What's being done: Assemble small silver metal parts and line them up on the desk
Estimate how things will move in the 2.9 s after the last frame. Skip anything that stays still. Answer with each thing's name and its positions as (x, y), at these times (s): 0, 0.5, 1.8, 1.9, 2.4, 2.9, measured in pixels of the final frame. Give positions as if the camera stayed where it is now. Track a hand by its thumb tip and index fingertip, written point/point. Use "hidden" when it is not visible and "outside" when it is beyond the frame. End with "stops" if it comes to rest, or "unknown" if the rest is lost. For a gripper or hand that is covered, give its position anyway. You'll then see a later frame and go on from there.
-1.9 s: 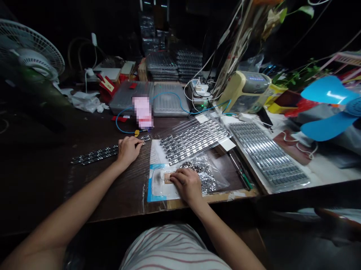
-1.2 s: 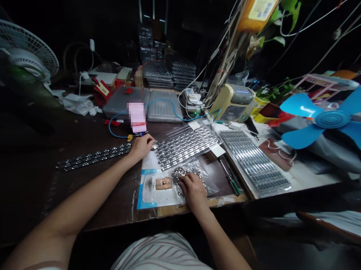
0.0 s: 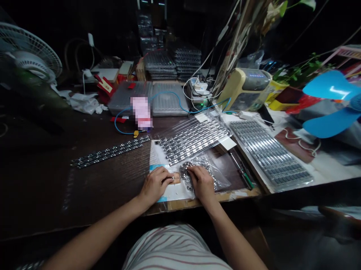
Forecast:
small silver metal part: (173, 177) (170, 174) (178, 176) (178, 176) (177, 177) (156, 159)
left hand: (173, 178)/(174, 178) (169, 174)/(172, 172) (178, 180)/(180, 179) (178, 180)/(180, 179) (178, 178)/(180, 178) (157, 156)/(157, 154)
right hand: (191, 170)/(187, 169) (170, 178)/(169, 175) (190, 171)/(187, 172) (189, 172)/(187, 172) (188, 172)/(186, 172) (171, 178)/(172, 179)

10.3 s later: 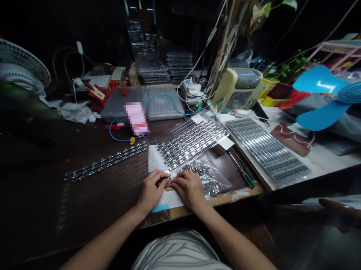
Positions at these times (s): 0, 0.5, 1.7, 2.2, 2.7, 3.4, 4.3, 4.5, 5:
small silver metal part: (170, 178) (168, 177) (165, 161) (145, 148) (145, 147) hidden hidden hidden hidden
small silver metal part: hidden hidden hidden hidden hidden (160, 141) (171, 183) (173, 183) (170, 178)
left hand: (167, 178)/(170, 177) (166, 176)/(169, 175) (164, 161)/(166, 160) (145, 148)/(147, 148) (144, 148)/(145, 148) (159, 140)/(158, 142) (171, 183)/(174, 180) (173, 184)/(174, 181) (169, 179)/(172, 178)
right hand: (172, 183)/(173, 182) (185, 179)/(183, 176) (191, 177)/(187, 176) (190, 178)/(186, 177) (172, 184)/(172, 184) (172, 183)/(170, 181) (191, 174)/(187, 170) (192, 174)/(187, 171) (177, 181)/(177, 181)

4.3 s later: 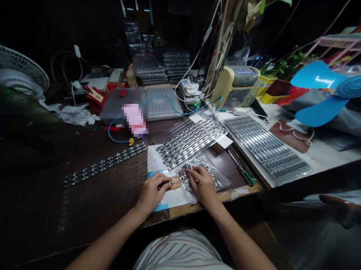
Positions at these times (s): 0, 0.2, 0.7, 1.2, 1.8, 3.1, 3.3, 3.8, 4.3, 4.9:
small silver metal part: (170, 182) (172, 183) (169, 178) (167, 177) (179, 182) hidden hidden hidden hidden hidden
small silver metal part: hidden hidden hidden hidden hidden (156, 146) (160, 145) (159, 171) (172, 182) (169, 178)
left hand: (170, 183)/(173, 180) (172, 183)/(174, 181) (168, 179)/(171, 177) (166, 177)/(169, 176) (179, 183)/(182, 181) (153, 148)/(154, 148) (160, 145)/(159, 146) (160, 170)/(162, 167) (172, 183)/(173, 182) (167, 178)/(169, 177)
right hand: (190, 173)/(186, 170) (190, 174)/(186, 171) (176, 181)/(176, 181) (184, 177)/(182, 171) (193, 174)/(190, 174) (170, 183)/(169, 181) (182, 181)/(180, 171) (187, 174)/(185, 174) (191, 174)/(186, 173) (171, 182)/(172, 182)

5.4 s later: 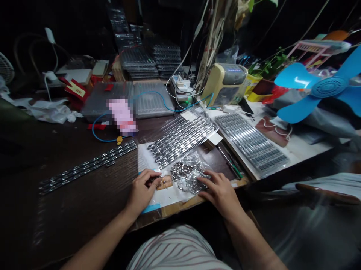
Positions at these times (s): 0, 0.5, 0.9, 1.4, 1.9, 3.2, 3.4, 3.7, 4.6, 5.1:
small silver metal part: (160, 177) (160, 177) (160, 177) (172, 180) (171, 180) hidden hidden hidden hidden hidden
small silver metal part: hidden hidden hidden hidden hidden (151, 144) (148, 144) (144, 163) (165, 181) (159, 175)
left hand: (159, 178)/(161, 177) (159, 178)/(161, 177) (159, 178)/(161, 177) (172, 181)/(173, 179) (172, 183)/(173, 182) (149, 144)/(150, 145) (148, 144)/(148, 145) (144, 162)/(148, 159) (165, 182)/(167, 181) (158, 176)/(160, 174)
right hand: (198, 191)/(197, 177) (199, 174)/(197, 174) (184, 174)/(183, 167) (186, 172)/(182, 169) (187, 173)/(183, 171) (164, 182)/(162, 179) (176, 179)/(174, 170) (181, 174)/(180, 172) (185, 172)/(180, 170) (164, 181)/(162, 177)

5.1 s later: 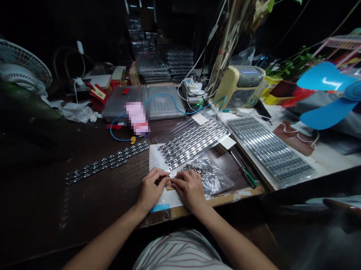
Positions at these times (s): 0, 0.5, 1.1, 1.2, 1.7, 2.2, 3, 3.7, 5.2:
small silver metal part: (169, 176) (169, 175) (181, 182) (181, 182) (143, 155) (139, 152) hidden hidden hidden
small silver metal part: hidden hidden hidden hidden hidden hidden (154, 164) (174, 182) (171, 178)
left hand: (168, 176)/(170, 175) (169, 175)/(171, 174) (181, 183)/(183, 182) (181, 184)/(183, 182) (149, 157)/(150, 156) (140, 153)/(142, 153) (155, 161)/(158, 159) (174, 183)/(176, 181) (170, 179)/(172, 177)
right hand: (174, 182)/(172, 178) (191, 175)/(189, 173) (196, 173)/(190, 169) (196, 173)/(190, 170) (183, 180)/(182, 181) (172, 183)/(172, 182) (191, 176)/(188, 173) (191, 176)/(189, 175) (177, 180)/(176, 175)

